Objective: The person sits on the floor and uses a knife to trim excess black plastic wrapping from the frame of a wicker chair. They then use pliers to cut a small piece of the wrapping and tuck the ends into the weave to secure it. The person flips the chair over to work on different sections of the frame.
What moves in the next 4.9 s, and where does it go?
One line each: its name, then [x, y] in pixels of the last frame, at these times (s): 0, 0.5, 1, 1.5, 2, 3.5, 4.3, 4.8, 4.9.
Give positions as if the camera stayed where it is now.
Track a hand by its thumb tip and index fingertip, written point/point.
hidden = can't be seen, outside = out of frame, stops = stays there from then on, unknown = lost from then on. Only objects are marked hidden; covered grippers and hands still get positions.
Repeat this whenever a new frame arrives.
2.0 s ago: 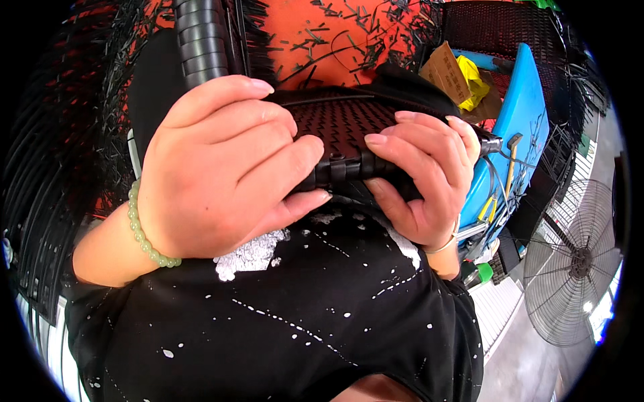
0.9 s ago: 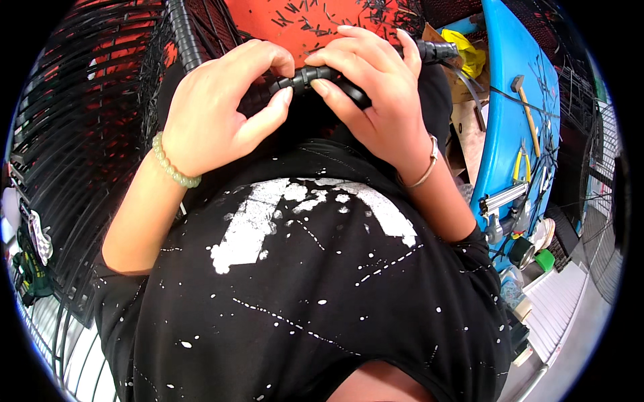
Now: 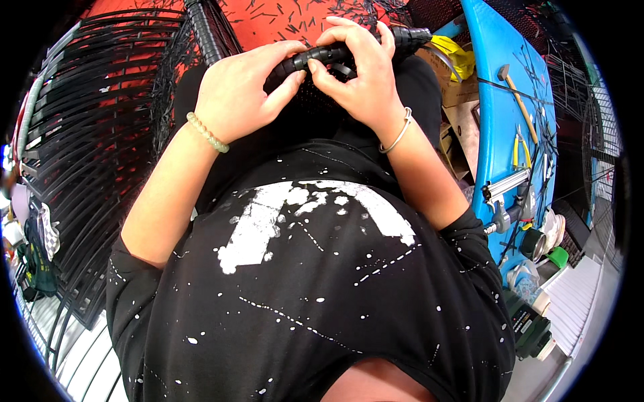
black woven wicker chair panel: [312, 82] [311, 88] [325, 85] [307, 27] outside outside outside [266, 42] [279, 57]
left hand: [296, 76]/[299, 48] [298, 80]/[295, 53] [294, 87]/[286, 60] [261, 34]/[245, 32] outside [217, 18]/[200, 6] [231, 30]/[252, 25] [119, 84]/[145, 85] [135, 98]/[150, 99]
right hand: [313, 67]/[326, 44] [310, 73]/[321, 51] [380, 74]/[427, 55] outside [286, 24]/outside unknown

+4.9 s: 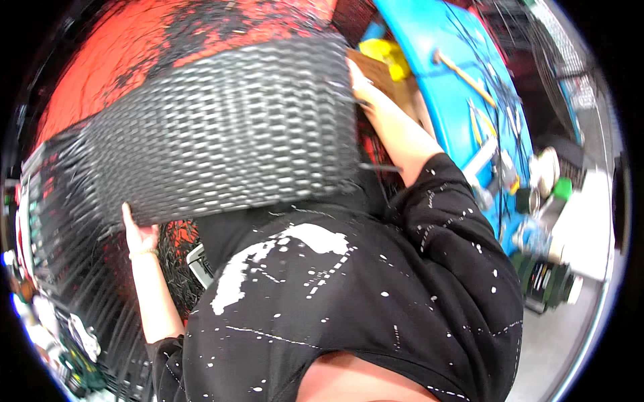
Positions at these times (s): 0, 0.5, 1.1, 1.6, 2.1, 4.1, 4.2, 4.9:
black woven wicker chair panel: [226, 131] [233, 143] [233, 130] [231, 131] [242, 136] [258, 133] [260, 132] [264, 122]
metal knife: hidden [505, 249] [505, 249] [505, 249] [505, 249] [362, 166] [358, 168] [365, 178]
left hand: [119, 202]/[132, 197] [125, 236]/[141, 241] [225, 161]/[211, 126] [226, 161]/[212, 126] [227, 155]/[216, 121] [304, 124]/[309, 84] [308, 123]/[315, 88] [312, 128]/[324, 118]
right hand: [332, 51]/[316, 57] [346, 119]/[332, 111] [387, 136]/[382, 120] [450, 122]/[453, 119] [513, 212]/[512, 221] [382, 178]/[374, 157] [379, 182]/[371, 162] [396, 194]/[388, 184]

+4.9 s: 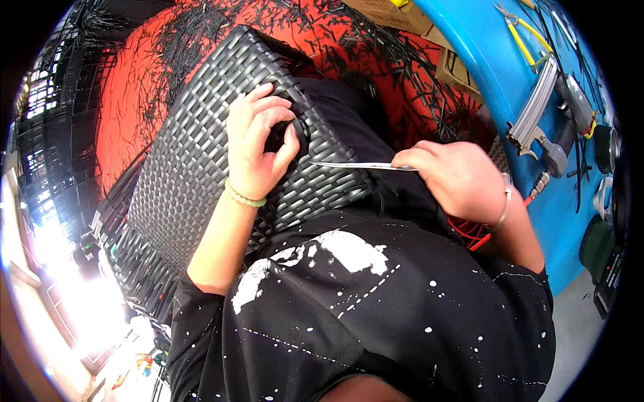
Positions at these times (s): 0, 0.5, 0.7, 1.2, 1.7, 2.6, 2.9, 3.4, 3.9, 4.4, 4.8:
metal knife: [372, 166] [388, 117] [370, 110] [352, 110] [339, 106] [340, 103] [352, 95] [319, 53] [310, 75] [339, 99] [332, 92]
left hand: [289, 127]/[290, 114] [289, 130]/[292, 117] [289, 132]/[289, 115] [292, 128]/[295, 116] [295, 128]/[293, 111] [295, 122]/[288, 104] [302, 112]/[290, 89] [294, 104]/[283, 92] [300, 112]/[298, 92] [299, 115]/[296, 92] [295, 116]/[296, 93]
right hand: [422, 172]/[405, 165] [410, 147]/[398, 126] [398, 136]/[382, 118] [362, 136]/[363, 112] [344, 130]/[340, 123] [346, 134]/[346, 118] [369, 121]/[355, 91] [312, 84]/[305, 67] [316, 105]/[316, 94] [359, 117]/[341, 94] [350, 115]/[333, 91]

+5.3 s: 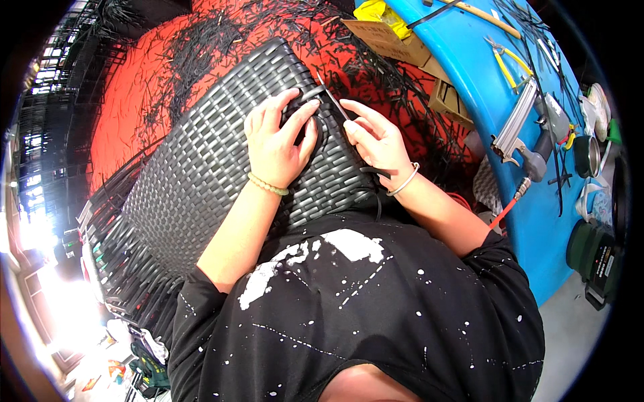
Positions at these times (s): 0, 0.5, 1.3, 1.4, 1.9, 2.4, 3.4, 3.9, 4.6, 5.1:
metal knife: [337, 104] [372, 110] [335, 97] [338, 92] [349, 99] [344, 100] [332, 103] [358, 97] [323, 86] [337, 91]
right hand: [345, 125]/[340, 101] [364, 134]/[369, 140] [332, 113]/[332, 101] [339, 108]/[339, 95] [368, 112]/[356, 97] [362, 109]/[351, 97] [333, 117]/[335, 127] [356, 115]/[367, 120] [327, 105]/[320, 96] [350, 99]/[340, 84]

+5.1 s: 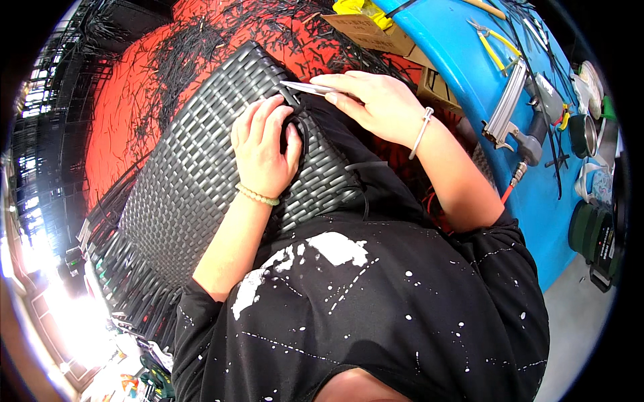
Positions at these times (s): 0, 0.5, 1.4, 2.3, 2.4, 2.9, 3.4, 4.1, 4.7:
metal knife: [317, 89] [322, 92] [312, 98] [314, 97] [315, 98] [328, 99] [326, 94] [326, 97] [340, 50]
left hand: [289, 127]/[288, 107] [293, 125]/[289, 107] [290, 125]/[287, 109] [293, 121]/[289, 91] [293, 119]/[290, 90] [289, 115]/[288, 89] [275, 117]/[277, 98] [283, 115]/[284, 99] [279, 116]/[283, 99]
right hand: [330, 97]/[320, 82] [334, 98]/[326, 86] [317, 110]/[323, 112] [321, 110]/[326, 123] [323, 112]/[328, 121] [330, 110]/[341, 107] [338, 106]/[334, 90] [338, 108]/[322, 90] [329, 79]/[329, 70]

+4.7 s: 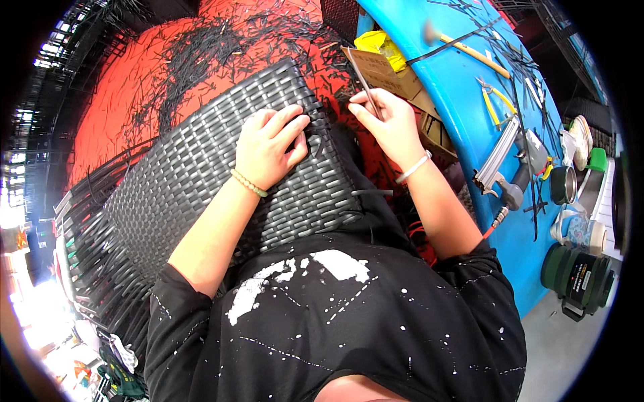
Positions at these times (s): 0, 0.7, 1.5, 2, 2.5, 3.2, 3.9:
metal knife: [364, 85] [321, 91] [334, 107] [338, 107] [339, 109] [351, 85] [318, 97]
left hand: [297, 134]/[306, 118] [299, 139]/[308, 123] [301, 138]/[310, 124] [302, 141]/[307, 126] [310, 138]/[316, 114] [312, 139]/[312, 114] [305, 142]/[304, 119]
right hand: [349, 110]/[351, 102] [319, 106]/[321, 101] [329, 122]/[324, 113] [346, 125]/[343, 105] [375, 122]/[347, 106] [355, 114]/[353, 102] [319, 111]/[319, 101]

